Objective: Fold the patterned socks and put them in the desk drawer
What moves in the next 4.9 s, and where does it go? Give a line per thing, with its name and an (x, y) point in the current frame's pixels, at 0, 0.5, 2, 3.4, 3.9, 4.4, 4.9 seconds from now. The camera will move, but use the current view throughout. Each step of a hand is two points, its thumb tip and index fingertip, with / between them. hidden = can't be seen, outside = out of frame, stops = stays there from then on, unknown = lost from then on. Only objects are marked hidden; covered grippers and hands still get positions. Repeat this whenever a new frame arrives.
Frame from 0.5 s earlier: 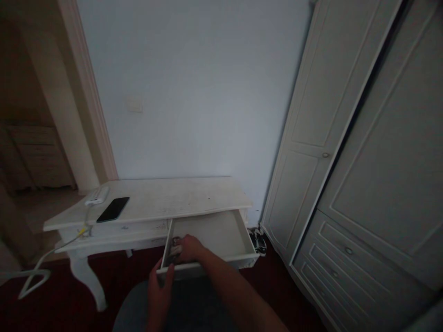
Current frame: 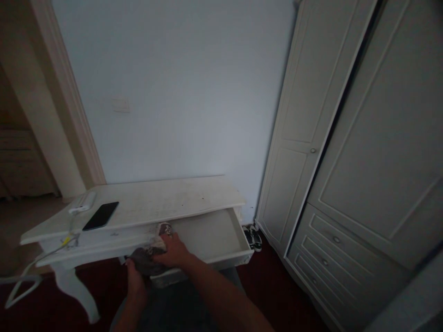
brown patterned sock bundle: (152, 253) (214, 245) (241, 241) hidden (235, 241) (220, 244) (195, 253)
right hand: (152, 264)/(157, 239) (223, 257)/(215, 243) (242, 237)/(240, 227) unknown

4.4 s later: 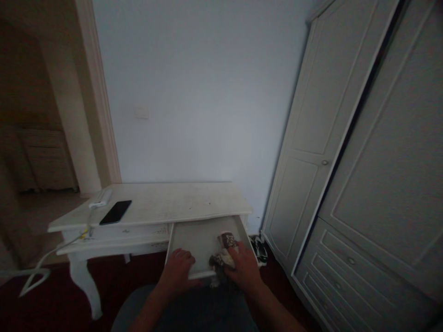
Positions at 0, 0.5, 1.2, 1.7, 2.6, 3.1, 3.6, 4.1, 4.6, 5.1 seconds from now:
brown patterned sock bundle: (224, 252) (200, 258) (231, 253) (198, 259) (196, 261) (206, 264) (218, 267) (201, 265) (220, 266) (197, 266)
left hand: (200, 283)/(196, 267) (192, 277)/(197, 245) (195, 281)/(195, 251) (192, 282)/(198, 247) (194, 282)/(197, 250) (199, 282)/(196, 263) (200, 279)/(194, 270) (199, 282)/(193, 273) (201, 273)/(192, 274) (189, 263)/(188, 270)
right hand: (227, 268)/(227, 248) (195, 277)/(200, 255) (233, 264)/(235, 247) (190, 272)/(196, 255) (193, 264)/(197, 252) (212, 256)/(214, 252) (216, 257)/(222, 252) (203, 261)/(206, 255) (218, 269)/(222, 248) (198, 291)/(195, 259)

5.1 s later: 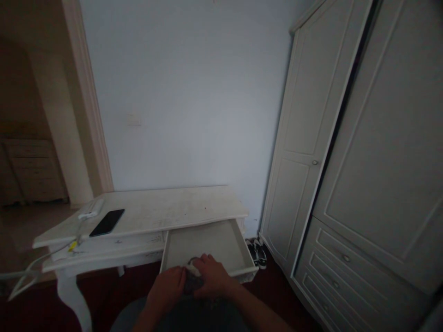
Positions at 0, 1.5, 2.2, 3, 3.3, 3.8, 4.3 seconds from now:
brown patterned sock bundle: (193, 275) (209, 274) (187, 279) (192, 275) (190, 277) (215, 278) (222, 272)
left hand: (184, 272)/(184, 279) (189, 268)/(187, 272) (183, 266)/(186, 266) (185, 270)/(189, 263) (187, 269)/(190, 267) (219, 305)/(212, 262) (226, 290)/(226, 254)
right hand: (194, 302)/(191, 268) (216, 287)/(206, 263) (181, 303)/(180, 269) (194, 296)/(191, 266) (187, 300)/(185, 269) (219, 270)/(219, 264) (219, 266)/(220, 269)

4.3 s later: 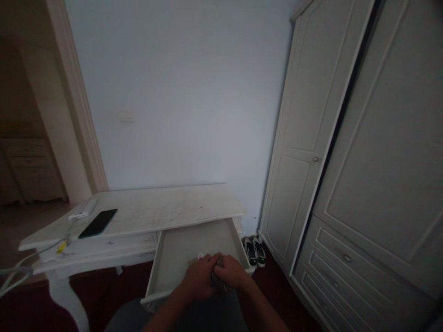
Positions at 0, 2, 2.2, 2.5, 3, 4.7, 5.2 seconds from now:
brown patterned sock bundle: (217, 274) hidden (159, 240) (160, 256) (163, 243) (164, 276) (164, 257)
right hand: (214, 268)/(216, 271) (200, 304)/(210, 285) stops

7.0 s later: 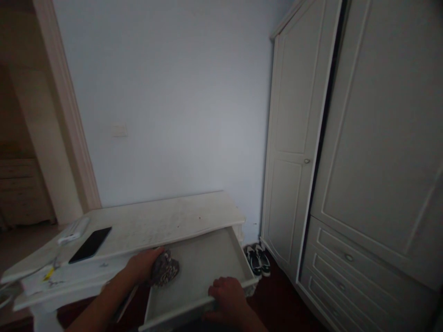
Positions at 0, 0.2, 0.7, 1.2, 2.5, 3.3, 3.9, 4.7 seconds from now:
brown patterned sock bundle: (163, 270) (164, 270) (177, 277) (189, 284) (178, 281) (178, 286) (180, 278) (187, 274)
right hand: (203, 325)/(212, 300) (203, 325)/(212, 300) (203, 325)/(212, 300) (203, 326)/(212, 301) (173, 292)/(174, 268) (176, 292)/(170, 281) (177, 287)/(172, 260) (188, 286)/(173, 266)

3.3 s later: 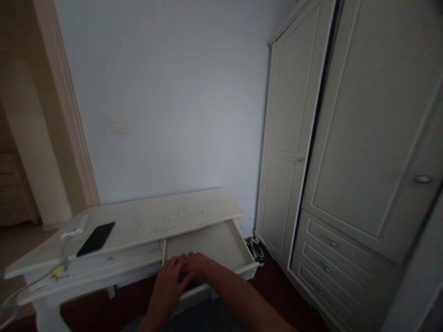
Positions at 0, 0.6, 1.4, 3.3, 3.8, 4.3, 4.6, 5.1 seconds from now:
brown patterned sock bundle: (185, 275) (185, 267) (192, 264) (184, 263) (193, 249) (216, 248) (192, 258) (207, 246)
left hand: (191, 272)/(188, 263) (188, 272)/(187, 279) (189, 272)/(189, 279) unknown
right hand: (182, 281)/(176, 271) (183, 276)/(177, 251) (194, 274)/(179, 256) (182, 273)/(176, 265) (191, 240)/(189, 234) (217, 244)/(214, 236) (191, 260)/(188, 248) (206, 242)/(203, 235)

